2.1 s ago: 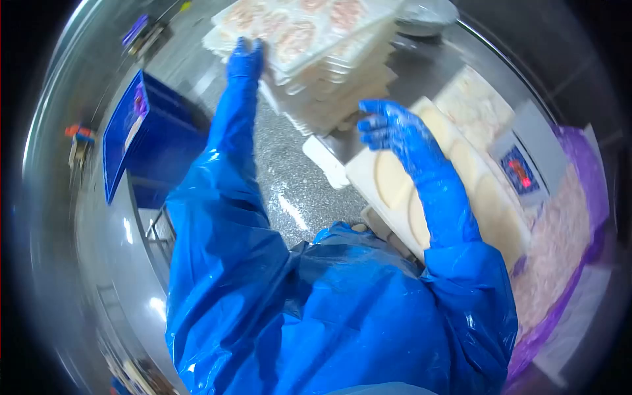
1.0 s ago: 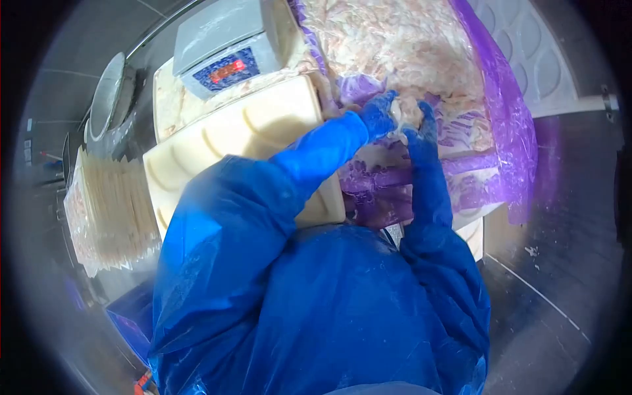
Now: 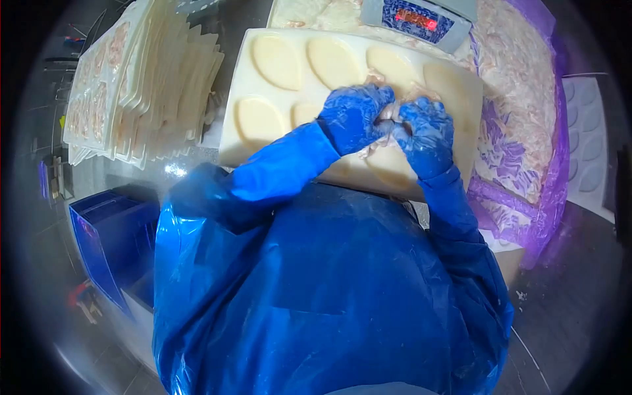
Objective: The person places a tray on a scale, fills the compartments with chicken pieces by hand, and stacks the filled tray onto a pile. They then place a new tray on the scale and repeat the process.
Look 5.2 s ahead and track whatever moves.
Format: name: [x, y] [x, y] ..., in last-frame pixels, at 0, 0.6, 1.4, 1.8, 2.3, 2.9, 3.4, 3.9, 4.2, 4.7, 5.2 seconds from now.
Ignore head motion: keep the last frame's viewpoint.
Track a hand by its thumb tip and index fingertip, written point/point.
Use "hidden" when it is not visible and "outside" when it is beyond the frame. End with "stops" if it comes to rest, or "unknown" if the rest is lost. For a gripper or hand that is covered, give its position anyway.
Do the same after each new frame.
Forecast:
raw chicken piece: [387, 114] [339, 87] [281, 64] [273, 57] stops
raw chicken piece: hidden hidden hidden hidden [436, 118] [455, 100] [447, 95] stops
raw chicken piece: hidden hidden hidden hidden hidden hidden hidden [424, 148] [420, 154] [414, 124] [414, 73]
bunch of raw chicken pieces: [388, 123] [384, 138] stops
left hand: [387, 123]/[389, 105] [338, 89]/[344, 69] [259, 78]/[270, 55] [298, 88]/[290, 51] [427, 123]/[437, 103] [436, 90]/[449, 86] [434, 109]/[437, 95] [413, 150]/[423, 129] [401, 150]/[409, 132] [409, 128]/[409, 117] [415, 127]/[426, 102]
right hand: [397, 124]/[406, 114] [340, 74]/[335, 68] [305, 80]/[283, 70] [386, 87]/[383, 70] [442, 129]/[446, 117] [472, 107]/[471, 95] [456, 134]/[465, 109] [430, 151]/[432, 133] [421, 158]/[420, 135] [413, 139]/[403, 121] [439, 69]/[427, 51]

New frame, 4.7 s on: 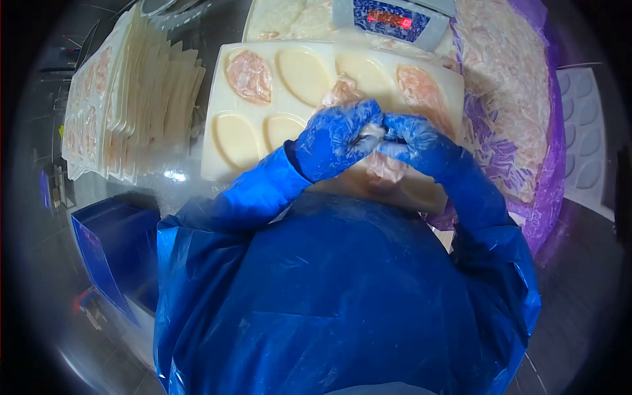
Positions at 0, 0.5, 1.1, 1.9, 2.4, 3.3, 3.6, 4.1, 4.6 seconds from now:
raw chicken piece: [375, 134] [383, 77] [362, 68] [359, 81] stops
raw chicken piece: hidden hidden hidden [341, 137] [334, 103] [303, 74] stops
raw chicken piece: hidden hidden hidden hidden hidden hidden hidden [282, 147] [206, 159]
left hand: [373, 137]/[372, 126] [379, 136]/[391, 108] [327, 77]/[354, 66] [332, 142]/[334, 118] [310, 96]/[313, 90] [289, 60]/[280, 25] [329, 104]/[328, 64] [288, 136]/[295, 118] [232, 162]/[239, 147]
right hand: [381, 147]/[370, 129] [411, 71]/[397, 52] [377, 97]/[365, 84] [358, 144]/[354, 122] [342, 91]/[342, 90] [312, 129]/[296, 105] [381, 128]/[371, 109] [327, 134]/[324, 122] [247, 147]/[243, 139]

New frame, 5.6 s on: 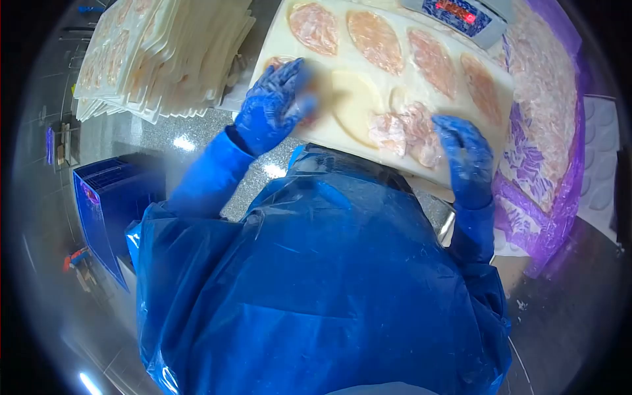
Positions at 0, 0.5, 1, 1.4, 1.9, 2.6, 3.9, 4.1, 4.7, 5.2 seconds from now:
raw chicken piece: [389, 132] [385, 108] [361, 105] [363, 93] [353, 106] [350, 98] stops
left hand: [312, 108]/[313, 69] [382, 115]/[385, 108] [352, 90]/[373, 88] [351, 132]/[370, 109] [334, 70]/[341, 55] [359, 135]/[374, 129] [401, 169]/[417, 121] [400, 167]/[417, 121] [429, 126]/[437, 105] [420, 123]/[423, 101]
right hand: [443, 138]/[443, 118] [439, 117]/[443, 99] [378, 105]/[376, 82] [382, 82]/[380, 53] [376, 150]/[364, 137] [367, 95]/[355, 80] [443, 151]/[444, 131] [451, 144]/[455, 126] [492, 135]/[492, 131] [491, 147]/[491, 138]

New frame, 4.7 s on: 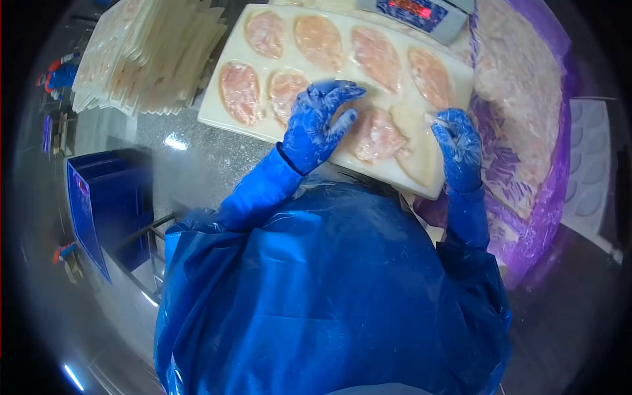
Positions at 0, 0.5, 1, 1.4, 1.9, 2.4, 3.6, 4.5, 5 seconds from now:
raw chicken piece: [377, 136] [377, 136] [395, 126] [416, 140] [415, 139] [412, 147] [408, 138] stops
small raw chicken scrap: hidden hidden [342, 102] [342, 102] [342, 102] [342, 102] [342, 102] [354, 102] [367, 115]
left hand: [355, 115]/[363, 94] [354, 115]/[356, 93] [380, 135]/[383, 121] [398, 158]/[414, 136] [396, 163]/[417, 135] [397, 161]/[418, 133] [381, 125]/[387, 113] [330, 119]/[345, 102] [342, 134]/[364, 117]
right hand: [436, 125]/[436, 120] [432, 136]/[431, 126] [410, 140]/[412, 125] [449, 153]/[449, 136] [467, 167]/[472, 156] [437, 170]/[430, 151] [393, 143]/[395, 103] [381, 126]/[365, 106] [390, 146]/[373, 134]

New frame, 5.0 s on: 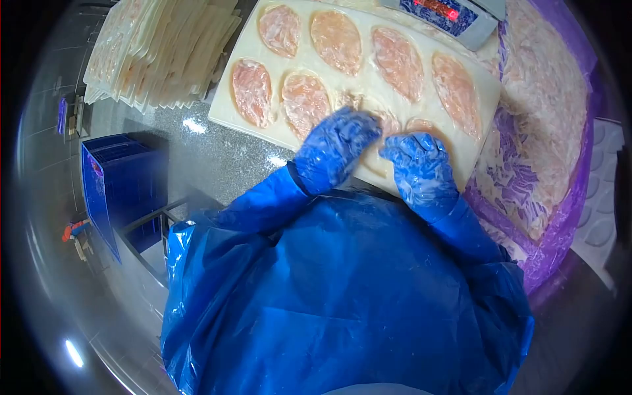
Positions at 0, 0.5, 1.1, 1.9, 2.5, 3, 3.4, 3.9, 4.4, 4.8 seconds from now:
left hand: [356, 145]/[380, 128] [365, 161]/[391, 137] [373, 146]/[374, 99] [360, 144]/[363, 90] [274, 39]/[270, 7] [263, 37]/[253, 6] [273, 25]/outside outside [313, 42]/[318, 7] [374, 144]/[390, 106]
right hand: [405, 161]/[387, 148] [450, 197]/[442, 179] [498, 151]/[502, 145] [498, 156]/[506, 149] [455, 73]/[456, 72] [291, 16]/outside [294, 17]/[288, 3] [290, 33]/[288, 8] [522, 102]/[520, 89] [505, 182]/[514, 166]

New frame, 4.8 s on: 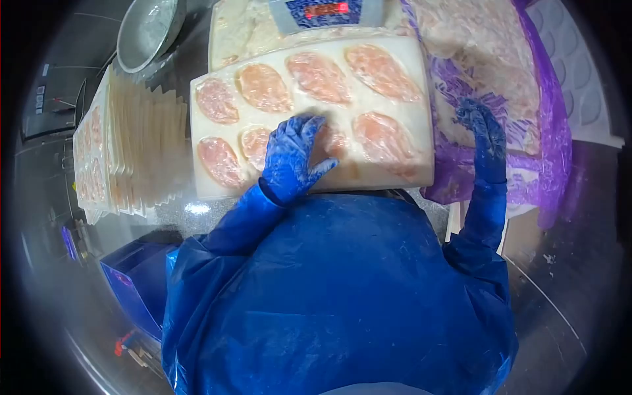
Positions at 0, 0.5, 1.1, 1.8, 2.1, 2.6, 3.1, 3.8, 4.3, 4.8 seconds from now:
small raw chicken scrap: [332, 141] [332, 141] [332, 141] [332, 141] [331, 148] [251, 138] hidden hidden hidden hidden
raw chicken piece: hidden hidden hidden hidden [495, 97] [315, 165] [310, 161] [310, 162] [310, 157] [310, 157]
left hand: [331, 157]/[326, 120] [387, 193]/[402, 152] [400, 189]/[415, 148] [371, 166]/[374, 133] [344, 164]/[327, 127] [261, 140]/[259, 131] [303, 135]/[314, 116] [290, 150]/[304, 135] [347, 164]/[347, 125] [306, 171]/[293, 136]
right hand: [465, 121]/[466, 102] [419, 191]/[409, 171] [476, 85]/[473, 73] [472, 98]/[472, 89] [503, 96]/[500, 86] [331, 126]/[317, 120] [439, 86]/[452, 59] [357, 179]/[341, 177] [383, 161]/[376, 125] [410, 169]/[408, 131]

